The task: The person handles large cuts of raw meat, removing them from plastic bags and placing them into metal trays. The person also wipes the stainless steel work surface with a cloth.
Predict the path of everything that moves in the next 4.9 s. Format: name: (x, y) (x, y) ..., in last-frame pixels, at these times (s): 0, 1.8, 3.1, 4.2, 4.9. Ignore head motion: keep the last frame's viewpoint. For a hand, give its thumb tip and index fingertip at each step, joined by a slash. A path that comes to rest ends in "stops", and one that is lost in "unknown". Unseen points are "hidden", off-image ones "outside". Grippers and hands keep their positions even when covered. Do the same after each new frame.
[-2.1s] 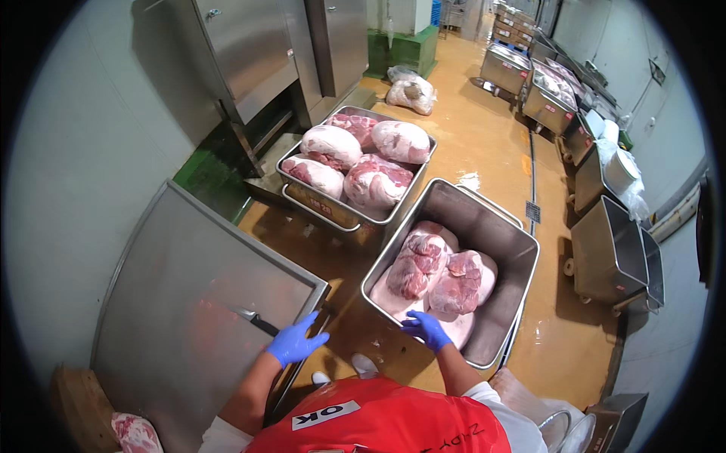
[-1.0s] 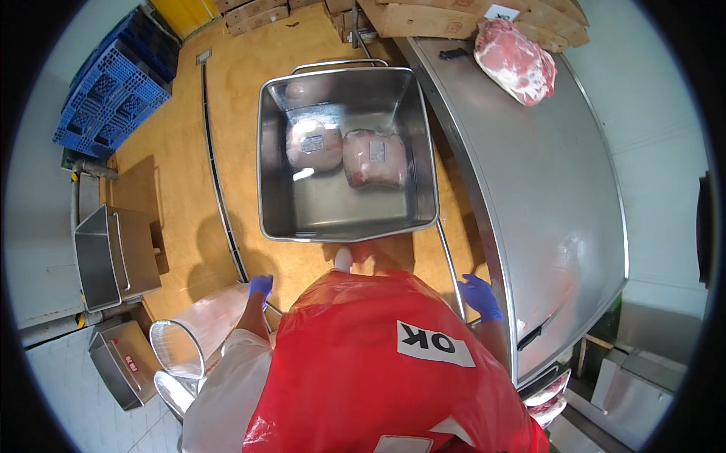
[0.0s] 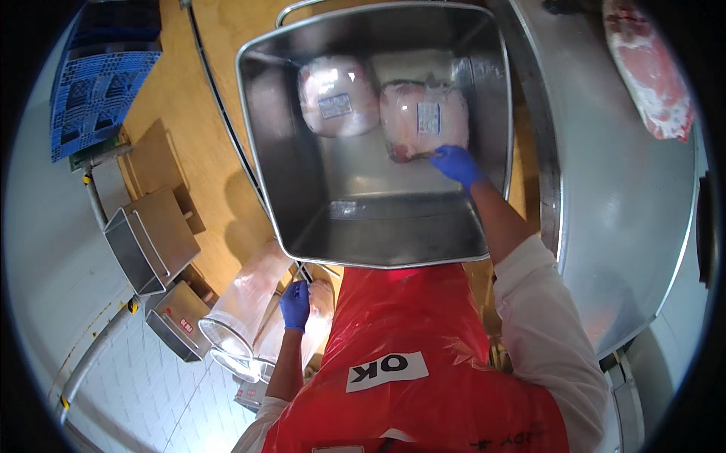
large raw pork cut: (424, 120) (397, 161) (382, 173) (384, 194) (583, 260)
clear plastic meat wrap: (424, 120) (389, 174) (383, 174) (382, 196) (567, 238)
left hand: (303, 285)/(305, 284) (382, 220)/(393, 222) (337, 185)/(357, 187) (331, 199)/(347, 199) (527, 265)/(517, 255)
right hand: (430, 160)/(438, 152) (373, 244)/(371, 236) (404, 133)/(413, 133) (421, 157)/(431, 156) (634, 261)/(637, 246)

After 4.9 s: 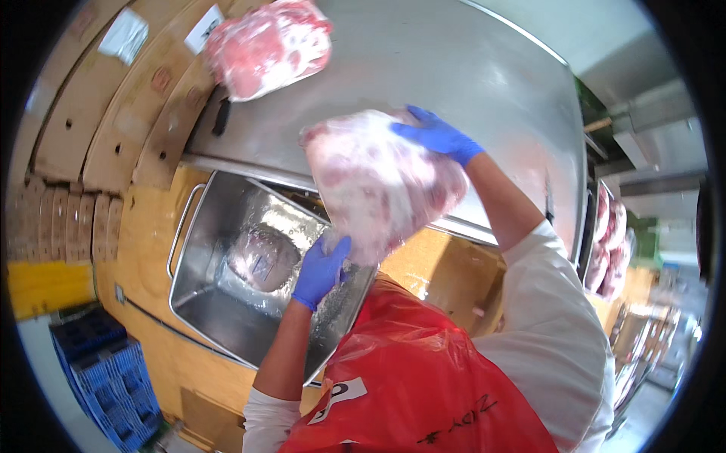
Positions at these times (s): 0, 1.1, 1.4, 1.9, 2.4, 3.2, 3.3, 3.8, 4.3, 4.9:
large raw pork cut: (380, 181) (442, 160) (428, 150) (428, 150) (425, 155) (392, 147) (392, 147) (405, 153) (380, 155) (394, 152)
clear plastic meat wrap: (378, 183) (445, 168) (441, 162) (420, 191) (433, 175) (402, 162) (405, 164) (421, 171) (389, 164) (401, 161)
left hand: (342, 242)/(345, 243) (416, 228)/(418, 190) (421, 183)/(414, 172) (402, 249)/(385, 240) (379, 178)/(347, 150) (259, 198)/(252, 200) (272, 201)/(265, 201) (357, 133)/(329, 113) (310, 164)/(298, 154) (357, 215)/(354, 205)
right hand: (396, 123)/(405, 107) (480, 216)/(476, 213) (487, 198)/(483, 196) (473, 232)/(473, 233) (480, 233)/(478, 205) (516, 163)/(513, 163) (516, 163)/(514, 162) (458, 176)/(467, 144) (459, 189)/(476, 167) (465, 159)/(450, 158)

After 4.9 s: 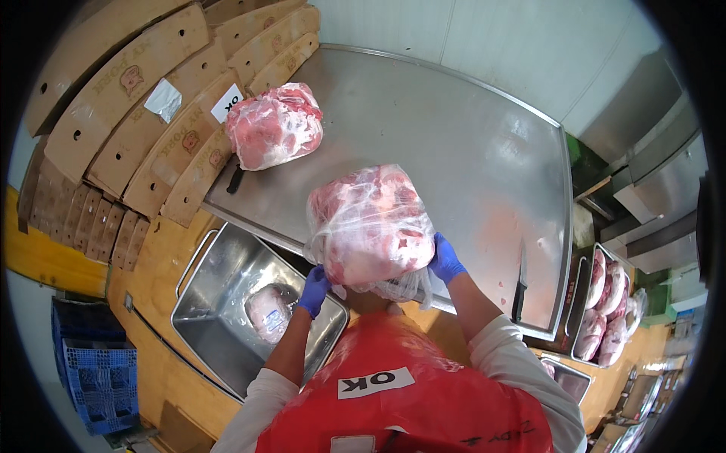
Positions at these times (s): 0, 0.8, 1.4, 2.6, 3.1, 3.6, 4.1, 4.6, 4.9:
large raw pork cut: (371, 224) (381, 262) (422, 171) (419, 200) (419, 200) (414, 202) (415, 203) (428, 154) (403, 160)
clear plastic meat wrap: (372, 232) (378, 267) (408, 233) (398, 263) (403, 270) (401, 278) (410, 274) (408, 218) (382, 248)
white and blue product label: hidden hidden (409, 172) (395, 236) (391, 251) (387, 249) (381, 247) (331, 241) (295, 300)
left hand: (328, 274)/(329, 266) (315, 255)/(331, 266) (322, 252)/(324, 255) (369, 278)/(356, 239) (400, 252)/(389, 241) (378, 246)/(358, 235) (385, 242)/(391, 241) (340, 248)/(344, 239) (300, 300)/(304, 293)
right hand: (432, 233)/(419, 232) (432, 291)/(422, 288) (488, 234)/(485, 236) (397, 268)/(393, 260) (433, 275)/(450, 259) (435, 253)/(431, 250) (449, 248)/(440, 250) (470, 227)/(463, 230) (446, 263)/(441, 265)

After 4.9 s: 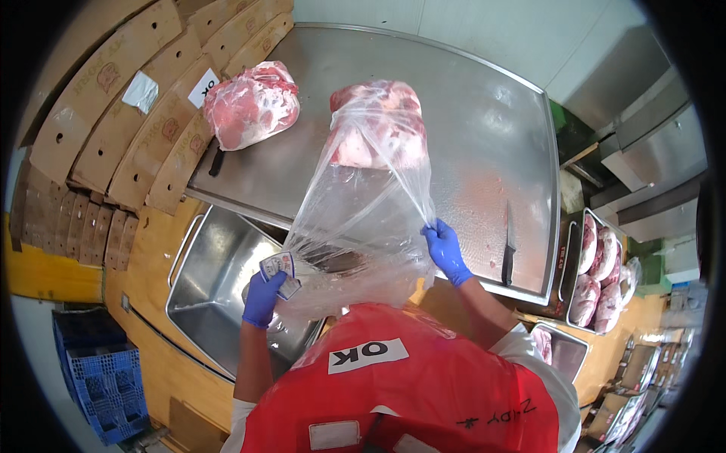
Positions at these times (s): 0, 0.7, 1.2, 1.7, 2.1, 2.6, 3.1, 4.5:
large raw pork cut: (378, 126) (367, 129) (370, 129) (370, 129) (371, 136) (377, 151) (377, 151) (379, 181)
clear plastic meat wrap: (363, 215) (370, 189) (378, 200) (382, 192) (402, 184) (389, 207) (382, 217) (363, 218)
white and blue product label: (280, 274) (344, 192) (339, 163) (359, 170) (323, 177) (279, 187) (313, 185) hidden
left hand: (285, 274)/(289, 267) (343, 202)/(337, 196) (339, 168)/(337, 163) (362, 173)/(357, 174) (327, 222)/(317, 220) (293, 192)/(276, 187) (323, 192)/(319, 185) (322, 221)/(316, 219)
right hand: (430, 228)/(426, 229) (371, 133)/(378, 120) (458, 99)/(459, 102) (372, 121)/(370, 113) (491, 119)/(493, 119) (506, 202)/(504, 192) (416, 171)/(425, 158) (341, 78)/(342, 71)

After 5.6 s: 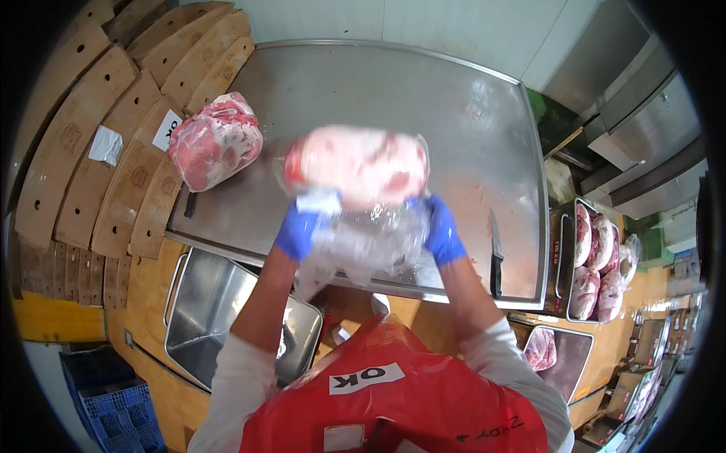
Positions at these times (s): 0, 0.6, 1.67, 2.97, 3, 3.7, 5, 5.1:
large raw pork cut: (356, 165) (352, 144) (348, 216) (386, 147) (386, 147) (386, 147) (385, 148) (384, 154)
clear plastic meat wrap: (363, 238) (345, 248) (354, 285) (332, 266) (333, 266) (360, 239) (356, 246) (358, 254)
white and blue product label: (318, 203) (284, 305) hidden (255, 273) (256, 272) hidden (346, 200) (360, 205)
left hand: (326, 207)/(333, 199) (298, 309)/(297, 293) (312, 266)/(318, 259) (277, 274)/(278, 270) (282, 268)/(283, 265) (323, 249)/(314, 247) (357, 208)/(358, 204) (368, 215)/(371, 210)
right hand: (423, 198)/(407, 195) (415, 241)/(412, 240) (391, 257)/(382, 251) (398, 244)/(403, 242) (402, 231)/(408, 232) (417, 214)/(419, 219) (387, 214)/(385, 218) (384, 223)/(383, 227)

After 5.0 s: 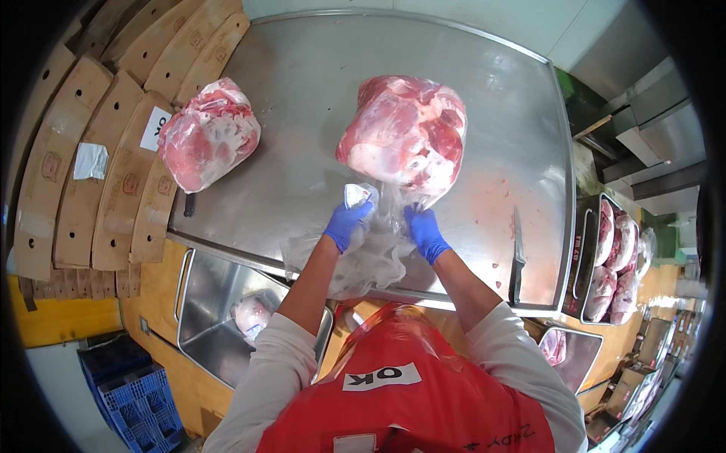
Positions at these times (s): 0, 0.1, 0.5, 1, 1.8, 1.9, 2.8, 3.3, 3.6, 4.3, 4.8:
large raw pork cut: (403, 137) (402, 145) (407, 192) (438, 125) (401, 194) (401, 194) (401, 190) (394, 190) (393, 188) (390, 178) (416, 76)
clear plastic meat wrap: (369, 247) (371, 255) (383, 284) (424, 242) (344, 275) (327, 281) (396, 249) (356, 253) (366, 259) (375, 261) (387, 202)
white and blue product label: (357, 196) (374, 202) (381, 180) (395, 135) (256, 322) (262, 306) (327, 167) (259, 214) (306, 213) (328, 215) (286, 227)
left hand: (370, 206)/(372, 200) (383, 213)/(386, 207) (401, 260)/(407, 253) (423, 162)/(438, 157) (280, 321)/(284, 310) (258, 317)/(263, 305) (333, 176)/(318, 162) (278, 214)/(274, 211) (328, 221)/(328, 216) (358, 223)/(365, 222) (317, 240)/(328, 234)
right hand: (403, 210)/(402, 214) (401, 222)/(399, 224) (403, 281)/(400, 277) (445, 186)/(437, 177) (381, 302)/(381, 297) (409, 268)/(415, 258) (507, 253)/(505, 250) (460, 248)/(456, 243) (425, 249)/(421, 243) (437, 231)/(433, 223) (456, 181)/(456, 182)

